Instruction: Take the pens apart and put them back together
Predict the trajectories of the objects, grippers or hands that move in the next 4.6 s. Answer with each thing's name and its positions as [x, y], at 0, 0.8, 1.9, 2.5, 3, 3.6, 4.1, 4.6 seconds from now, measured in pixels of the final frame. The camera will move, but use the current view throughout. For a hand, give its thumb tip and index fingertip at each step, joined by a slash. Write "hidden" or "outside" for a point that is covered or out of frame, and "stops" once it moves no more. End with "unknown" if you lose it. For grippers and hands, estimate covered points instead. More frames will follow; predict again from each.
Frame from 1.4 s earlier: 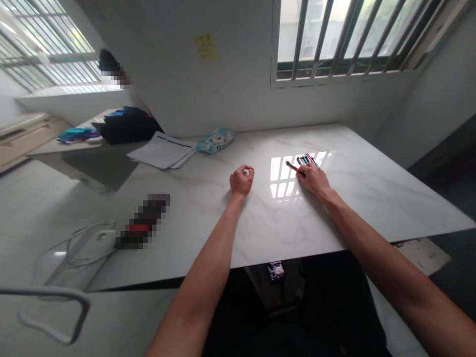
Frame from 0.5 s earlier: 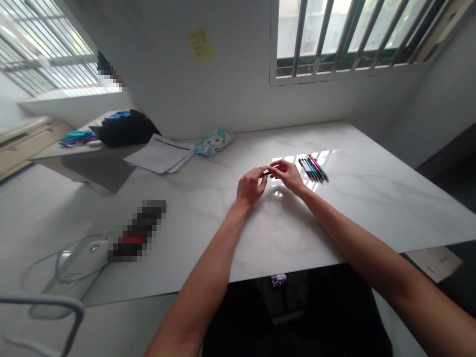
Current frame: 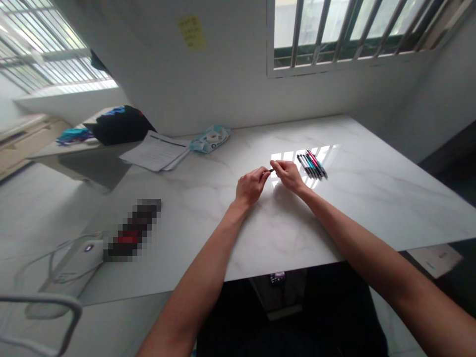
red pen barrel: [269, 172] [269, 172] [265, 173] [265, 178] [236, 172] [221, 168] [253, 177] [259, 177]
black pen grip: hidden hidden hidden [269, 170] [233, 159] [214, 158] [257, 168] [261, 168]
small metal pen tip: hidden hidden hidden hidden [265, 169] [236, 170] stops
left hand: [270, 173]/[269, 175] [270, 173]/[269, 178] [265, 169]/[268, 180] [269, 167]/[268, 180] [233, 157]/[237, 166] [220, 162]/[223, 165] [260, 181]/[256, 188] [270, 183]/[270, 183]
right hand: [271, 160]/[279, 174] [270, 159]/[281, 176] [268, 164]/[270, 157] [271, 164]/[274, 154] [266, 172]/[264, 168] [240, 172]/[233, 166] [250, 172]/[272, 180] [252, 173]/[264, 181]

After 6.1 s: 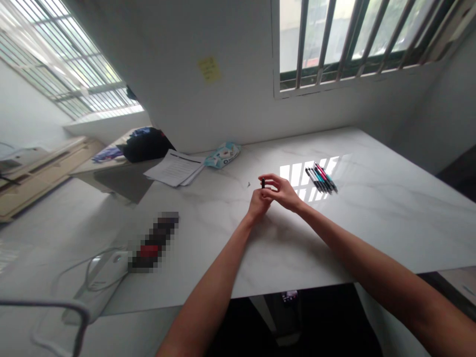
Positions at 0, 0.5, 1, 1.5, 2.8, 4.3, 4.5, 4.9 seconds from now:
red pen barrel: hidden hidden [268, 190] [266, 189] [236, 185] [237, 188] [238, 187] [242, 189]
black pen grip: [263, 183] [265, 183] [267, 181] [266, 179] [283, 186] [250, 184] stops
left hand: [280, 192]/[275, 197] [276, 194]/[280, 189] [281, 192]/[282, 191] [283, 189]/[281, 187] [247, 177]/[238, 187] [236, 176]/[239, 189] [237, 176]/[239, 188] [238, 174]/[243, 189]
right hand: [261, 191]/[259, 179] [261, 190]/[260, 178] [265, 184]/[265, 174] [267, 184]/[263, 171] [283, 193]/[276, 182] [251, 192]/[248, 177] [249, 183]/[248, 178] [238, 178]/[238, 178]

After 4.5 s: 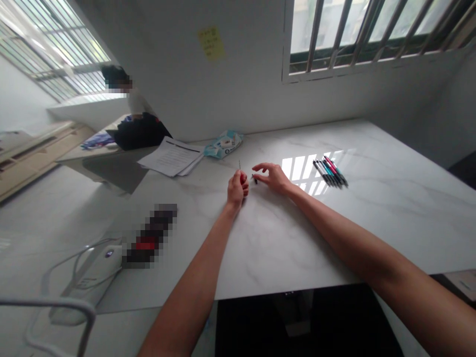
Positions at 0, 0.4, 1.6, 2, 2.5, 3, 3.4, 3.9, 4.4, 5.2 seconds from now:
red pen barrel: [242, 179] [246, 182] [234, 178] [238, 182] [239, 181] [243, 180] [245, 181] [246, 181] [250, 173] [257, 170]
thin pen refill: [240, 167] [243, 165] [267, 178] [260, 187] [259, 186] [258, 186] [257, 186] [257, 187] [258, 187] [261, 189]
left hand: [241, 167]/[243, 181] [243, 165]/[247, 182] [246, 175]/[243, 172] [245, 184]/[246, 182] [246, 183]/[245, 182] [249, 183]/[248, 184] [251, 183]/[250, 184] [251, 180]/[252, 182] [246, 164]/[255, 167] [252, 167]/[247, 168]
right hand: [253, 176]/[252, 170] [242, 170]/[242, 170] [268, 178]/[266, 176] [265, 183]/[260, 183] [260, 186]/[256, 185] [261, 185]/[256, 185] [261, 186]/[256, 185] [262, 186]/[257, 185] [255, 186]/[253, 173] [267, 169]/[265, 166]

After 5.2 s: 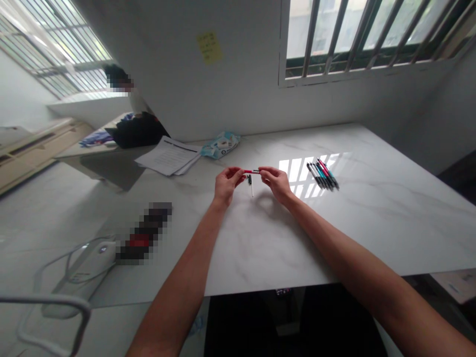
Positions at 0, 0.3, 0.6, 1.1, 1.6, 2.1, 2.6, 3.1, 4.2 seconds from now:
red pen barrel: [251, 172] [261, 173] [264, 173] [261, 178] [258, 182] [253, 181] stops
left hand: [245, 169]/[241, 170] [260, 180]/[257, 178] [262, 182]/[260, 179] [244, 177]/[242, 177] [246, 185]/[248, 184] [245, 185]/[248, 179] [248, 184]/[249, 178] [249, 183]/[250, 178] [235, 178]/[239, 171]
right hand: [260, 171]/[259, 168] [267, 165]/[267, 162] [268, 164]/[267, 160] [264, 181]/[256, 180] [259, 183]/[256, 183] [256, 186]/[251, 185] [254, 185]/[251, 183] [254, 185]/[250, 183] [269, 172]/[266, 166]

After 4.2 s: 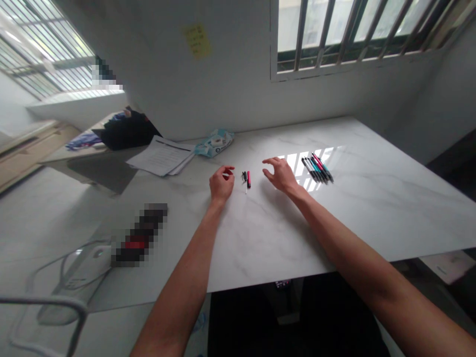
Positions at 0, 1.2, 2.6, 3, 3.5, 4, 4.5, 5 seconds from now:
bunch of colored pens: [317, 169] [304, 163] [276, 149] stops
red pen barrel: hidden hidden [264, 173] [260, 171] [261, 183] [263, 185] [259, 186] [253, 190]
black pen grip: hidden hidden hidden [271, 168] [268, 177] [267, 178] [264, 176] [260, 177]
left hand: [231, 176]/[234, 169] [234, 175]/[238, 170] [262, 180]/[261, 168] [256, 173]/[255, 176] [271, 184]/[270, 181] [269, 177]/[266, 192] [265, 174]/[265, 186] [261, 178]/[251, 188]
right hand: [265, 169]/[262, 163] [310, 168]/[310, 166] [261, 175]/[262, 174] [273, 165]/[274, 173] [267, 165]/[277, 181] [268, 169]/[278, 178] [265, 170]/[263, 170] [264, 173]/[266, 170]

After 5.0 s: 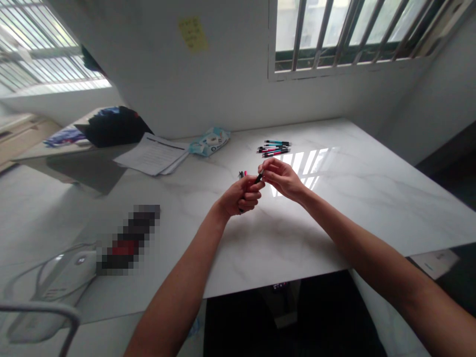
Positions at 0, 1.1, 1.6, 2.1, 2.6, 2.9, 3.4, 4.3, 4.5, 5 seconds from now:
red pen barrel: [251, 190] [230, 175] [233, 177] [236, 182] [236, 182] [238, 183] stops
black pen grip: [259, 178] [225, 160] [235, 166] [237, 172] [237, 172] [238, 172] [238, 172] [239, 172] [240, 168] [260, 153]
left hand: [259, 178]/[249, 189] [228, 161]/[232, 165] [243, 179]/[237, 186] [248, 184]/[241, 190] [248, 184]/[241, 190] [248, 185]/[239, 190] [249, 186]/[239, 191] stops
right hand: [264, 174]/[265, 170] [261, 167]/[257, 165] [229, 173]/[248, 174] [232, 178]/[235, 176] [234, 180]/[226, 169] [235, 179]/[228, 167] [237, 178]/[231, 168] [239, 177]/[227, 158] [237, 175]/[229, 162] [257, 156]/[256, 147]

